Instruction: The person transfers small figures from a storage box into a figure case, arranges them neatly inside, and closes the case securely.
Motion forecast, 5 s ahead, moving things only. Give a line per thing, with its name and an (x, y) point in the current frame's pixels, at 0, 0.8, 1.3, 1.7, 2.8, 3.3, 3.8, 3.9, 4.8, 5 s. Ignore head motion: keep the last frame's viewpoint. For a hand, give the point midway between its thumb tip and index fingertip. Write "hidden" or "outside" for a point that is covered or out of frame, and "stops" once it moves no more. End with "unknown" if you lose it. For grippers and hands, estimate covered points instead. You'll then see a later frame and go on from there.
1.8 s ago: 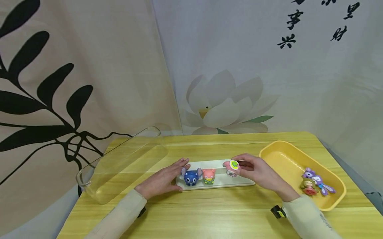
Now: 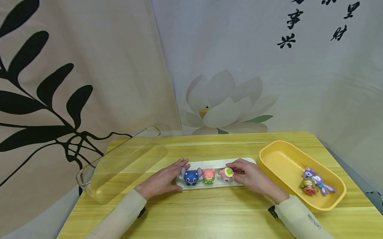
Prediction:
right hand: (225, 171) (224, 172) (222, 173) (221, 172) (252, 160) (268, 162) (287, 163) (289, 164) (295, 170) (295, 171)

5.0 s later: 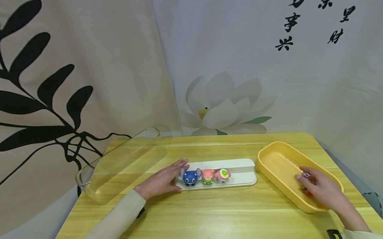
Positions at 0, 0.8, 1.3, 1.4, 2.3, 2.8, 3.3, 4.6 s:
olive-haired doll figure in red dress: (306, 189) (295, 184) (295, 184) (295, 184) (294, 184) (295, 178) (292, 171) (260, 167)
right hand: (293, 172) (286, 172) (292, 172) (293, 172) (289, 178) (290, 173) (287, 166) (256, 164)

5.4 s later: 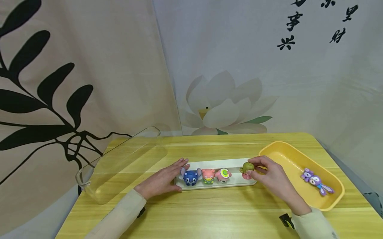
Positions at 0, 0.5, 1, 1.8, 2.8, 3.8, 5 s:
olive-haired doll figure in red dress: (248, 170) (242, 171) (240, 172) (237, 174) stops
right hand: (244, 167) (239, 168) (237, 170) (235, 172) (232, 174) (234, 172) (281, 163)

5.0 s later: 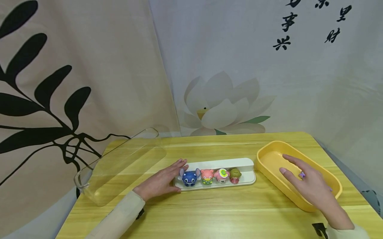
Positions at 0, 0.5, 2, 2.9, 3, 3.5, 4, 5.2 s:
purple rabbit figure: (303, 175) (303, 175) (301, 172) (291, 174) (291, 174) (291, 174) (290, 174) (285, 171)
right hand: (278, 162) (294, 161) (290, 165) (290, 161) (293, 162) (292, 165) (288, 168) (285, 171)

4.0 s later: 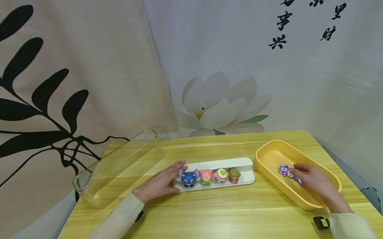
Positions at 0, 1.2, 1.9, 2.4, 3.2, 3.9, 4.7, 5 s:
purple rabbit figure: (289, 173) (284, 170) (285, 168) (288, 163) (283, 158) (265, 163) (253, 170) (250, 170)
right hand: (287, 167) (285, 170) (285, 170) (290, 165) (286, 160) (266, 163) (253, 167) (250, 168)

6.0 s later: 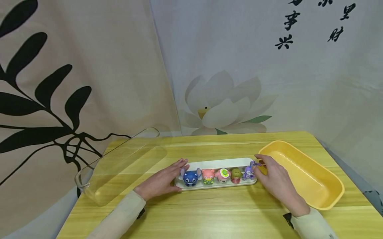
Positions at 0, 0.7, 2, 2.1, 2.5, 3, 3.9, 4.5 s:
purple rabbit figure: (249, 172) (240, 171) stops
clear plastic case cover: (121, 165) (121, 165) (121, 165) (121, 165) (121, 165) (121, 165) (123, 163) (134, 151)
white figure case base: (216, 174) (212, 175) (208, 175) stops
left hand: (182, 178) (178, 179) (137, 171) (128, 171) (95, 171) (83, 173) (93, 172) (98, 164)
right hand: (251, 161) (254, 158) (250, 160) (250, 160) (250, 159) (249, 159) (223, 152) (200, 143)

